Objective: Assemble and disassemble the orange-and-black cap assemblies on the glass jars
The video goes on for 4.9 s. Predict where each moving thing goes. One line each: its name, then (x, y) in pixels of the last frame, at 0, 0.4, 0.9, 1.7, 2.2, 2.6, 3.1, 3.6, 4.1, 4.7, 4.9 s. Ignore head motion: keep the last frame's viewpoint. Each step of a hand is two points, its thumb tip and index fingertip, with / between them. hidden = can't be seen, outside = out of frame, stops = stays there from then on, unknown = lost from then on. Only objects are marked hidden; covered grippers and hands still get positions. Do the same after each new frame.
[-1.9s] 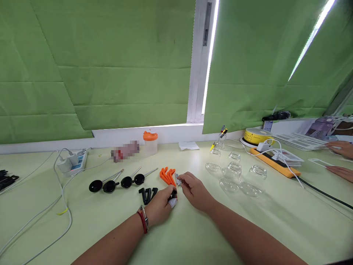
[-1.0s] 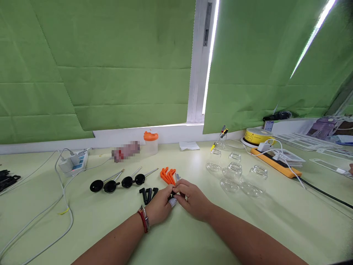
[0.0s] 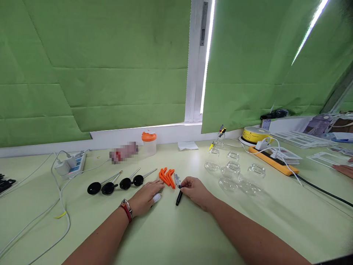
black L-shaped spout: (179, 197) (179, 199) (180, 202) (179, 204) (180, 204) (181, 200) (181, 198) hidden hidden hidden hidden
black L-shaped spout: hidden hidden hidden (166, 208) (165, 210) (167, 207) (168, 205) (166, 205) (165, 200) (183, 199) (191, 186)
black L-shaped spout: hidden hidden (168, 213) (171, 205) (171, 205) (172, 205) (172, 203) (171, 203) hidden hidden hidden
black L-shaped spout: hidden hidden (171, 209) (176, 203) (176, 204) (176, 203) (176, 201) hidden hidden hidden hidden
left hand: (161, 196)/(167, 189) (170, 198)/(174, 193) (175, 197)/(179, 186) (177, 217)/(179, 189) (168, 230)/(173, 186) (173, 224)/(177, 187) (177, 218)/(180, 189) (164, 186)/(168, 179) (162, 183)/(166, 179) (164, 188)/(167, 182) (165, 188)/(167, 181)
right hand: (182, 189)/(181, 187) (180, 191)/(179, 190) (179, 192)/(177, 192) (179, 194)/(180, 193) (178, 199)/(177, 192) (176, 211)/(174, 193) (176, 212)/(171, 194) (169, 202)/(169, 196) (163, 229)/(158, 198) (186, 223)/(179, 197) (191, 199)/(187, 181)

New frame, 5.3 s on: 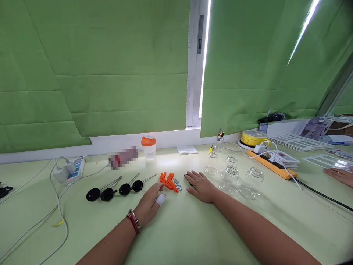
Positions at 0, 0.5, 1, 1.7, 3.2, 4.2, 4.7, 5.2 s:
black cap with metal tube: (137, 185) (138, 183) (140, 186) (136, 176) (164, 195) (165, 201) (167, 204) (162, 200)
orange plastic lever: (171, 180) (171, 180) (171, 180) (173, 174) (177, 191) (175, 201) (172, 207) (171, 196)
black L-shaped spout: (189, 185) (188, 180) hidden hidden (187, 178) stops
left hand: (165, 194)/(167, 186) (140, 182)/(143, 174) (136, 186)/(138, 177) (133, 180)/(135, 175) (169, 203)/(162, 192) (173, 216)/(172, 197) (172, 213)/(175, 197) (161, 188)/(169, 191)
right hand: (188, 188)/(184, 175) (187, 188)/(185, 172) (172, 187)/(173, 188) (177, 176)/(177, 180) (183, 194)/(179, 195) (182, 198)/(180, 205) (181, 204)/(180, 210) (183, 188)/(181, 194)

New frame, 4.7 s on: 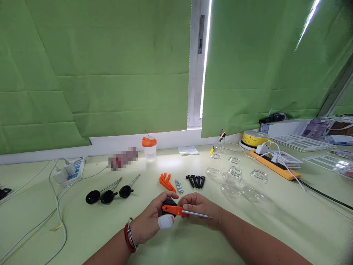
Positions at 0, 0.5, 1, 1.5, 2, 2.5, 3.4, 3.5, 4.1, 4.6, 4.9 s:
black cap with metal tube: (170, 207) (164, 202) (156, 195) (157, 196) (156, 196) (158, 196) (157, 196) (157, 196) (157, 197) (157, 196) (161, 198)
orange plastic lever: (174, 210) (173, 199) (163, 187) (164, 190) (164, 190) (165, 190) (165, 189) (165, 189) (165, 189) (165, 190) (168, 191)
small metal pin: (177, 186) (177, 186) (177, 186) (177, 186) (177, 186) (177, 186) (177, 190) (177, 190) (177, 199) (174, 206) (174, 204)
left hand: (175, 216)/(177, 199) (163, 190)/(171, 194) (156, 184)/(161, 187) (158, 185)/(160, 190) (157, 185)/(160, 189) (158, 184)/(161, 190) (158, 185)/(161, 190) (158, 185)/(161, 190) (157, 185)/(161, 191) (158, 185)/(162, 191) (161, 186)/(165, 193)
right hand: (184, 207)/(183, 213) (186, 190)/(184, 196) (187, 193)/(181, 189) (194, 183)/(190, 183) (194, 184)/(192, 186) (192, 184)/(193, 186) (181, 197)/(176, 194) (182, 198)/(176, 196) (182, 211)/(182, 218) (178, 220)/(174, 222) (177, 232)/(171, 233)

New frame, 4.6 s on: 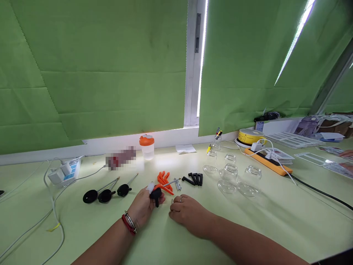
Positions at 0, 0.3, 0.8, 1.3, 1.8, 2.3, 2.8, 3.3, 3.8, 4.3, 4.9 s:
black cap with metal tube: (156, 194) (159, 196) (167, 200) (176, 210) (175, 210) (174, 209) (175, 206) (169, 201) (164, 197) (160, 192) (158, 189)
orange plastic lever: (163, 188) (166, 189) (171, 194) (175, 202) (174, 202) (172, 203) (170, 202) (170, 195) (170, 189) (165, 183) (161, 181)
black L-shaped spout: (188, 180) (188, 180) (188, 180) (188, 180) (188, 180) (188, 180) (188, 180) (188, 180) (185, 179) (187, 176) (176, 194)
small metal pin: (172, 202) (172, 200) (173, 196) (174, 191) (173, 196) hidden hidden hidden (167, 209) (166, 201) hidden
left hand: (156, 183)/(160, 189) (159, 184)/(163, 191) (168, 190)/(175, 195) (175, 195)/(181, 203) (175, 195)/(181, 203) (174, 195)/(178, 201) (171, 194)/(177, 195) (180, 216)/(185, 200) (170, 198)/(170, 196) (166, 190)/(166, 187) (164, 188)/(164, 185)
right hand: (176, 217)/(172, 219) (175, 228)/(170, 229) (172, 216)/(161, 214) (178, 193)/(173, 189) (176, 194)/(171, 195) (176, 198)/(170, 200) (172, 211)/(167, 204) (174, 215)/(165, 213) (188, 178)/(185, 175) (191, 179)/(187, 177) (179, 195)/(173, 194)

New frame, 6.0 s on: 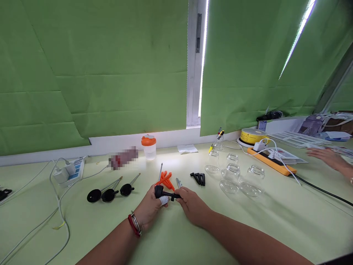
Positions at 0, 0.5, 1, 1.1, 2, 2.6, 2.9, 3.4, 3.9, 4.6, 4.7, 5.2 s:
black cap with metal tube: (159, 191) (159, 190) (159, 192) (159, 192) hidden hidden hidden hidden hidden (165, 212) stops
orange plastic lever: (161, 182) (161, 181) (164, 181) (164, 181) (167, 176) (165, 175) (163, 176) (163, 178) (159, 192) (153, 221) stops
black L-shaped spout: (176, 196) (175, 195) (175, 197) (174, 197) (175, 206) (176, 209) (176, 210) (177, 213) (174, 211) hidden hidden hidden
left hand: (171, 198)/(166, 190) (170, 197)/(166, 188) (170, 199)/(167, 188) (170, 199)/(168, 188) (181, 215)/(164, 174) (179, 216)/(171, 177) (178, 218)/(174, 180) (185, 223)/(177, 181) (179, 218)/(175, 184) (172, 204)/(175, 199) (171, 202)/(175, 200) (167, 198)/(174, 200)
right hand: (179, 199)/(173, 198) (179, 198)/(172, 195) (178, 200)/(171, 197) (178, 201)/(170, 196) (174, 199)/(167, 196) (173, 202)/(167, 198) (172, 202)/(168, 205) (172, 204)/(167, 208) (172, 204)/(167, 211) (186, 188)/(182, 190) (187, 187)/(183, 190) (190, 189)/(188, 190)

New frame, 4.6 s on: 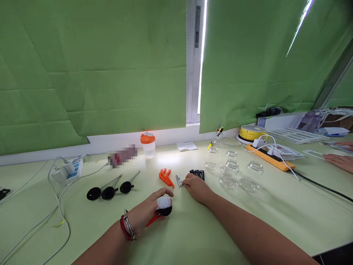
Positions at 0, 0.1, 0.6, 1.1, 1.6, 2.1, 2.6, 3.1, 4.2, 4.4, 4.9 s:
small metal pin: (183, 183) (185, 184) (183, 184) (181, 184) (168, 191) hidden hidden hidden hidden hidden hidden
left hand: (172, 201)/(175, 196) (171, 199)/(174, 197) (167, 195)/(173, 198) (169, 197)/(174, 198) (171, 196)/(178, 196) (171, 198)/(178, 196) (172, 197)/(178, 197) (172, 197)/(174, 203) (171, 194)/(173, 203) stops
right hand: (186, 185)/(181, 187) (186, 184)/(183, 187) (189, 186)/(188, 187) (182, 186)/(180, 185) (170, 200)/(169, 198) (168, 204)/(165, 202) (168, 208)/(163, 200) (169, 209)/(166, 200) (168, 210)/(169, 201) stops

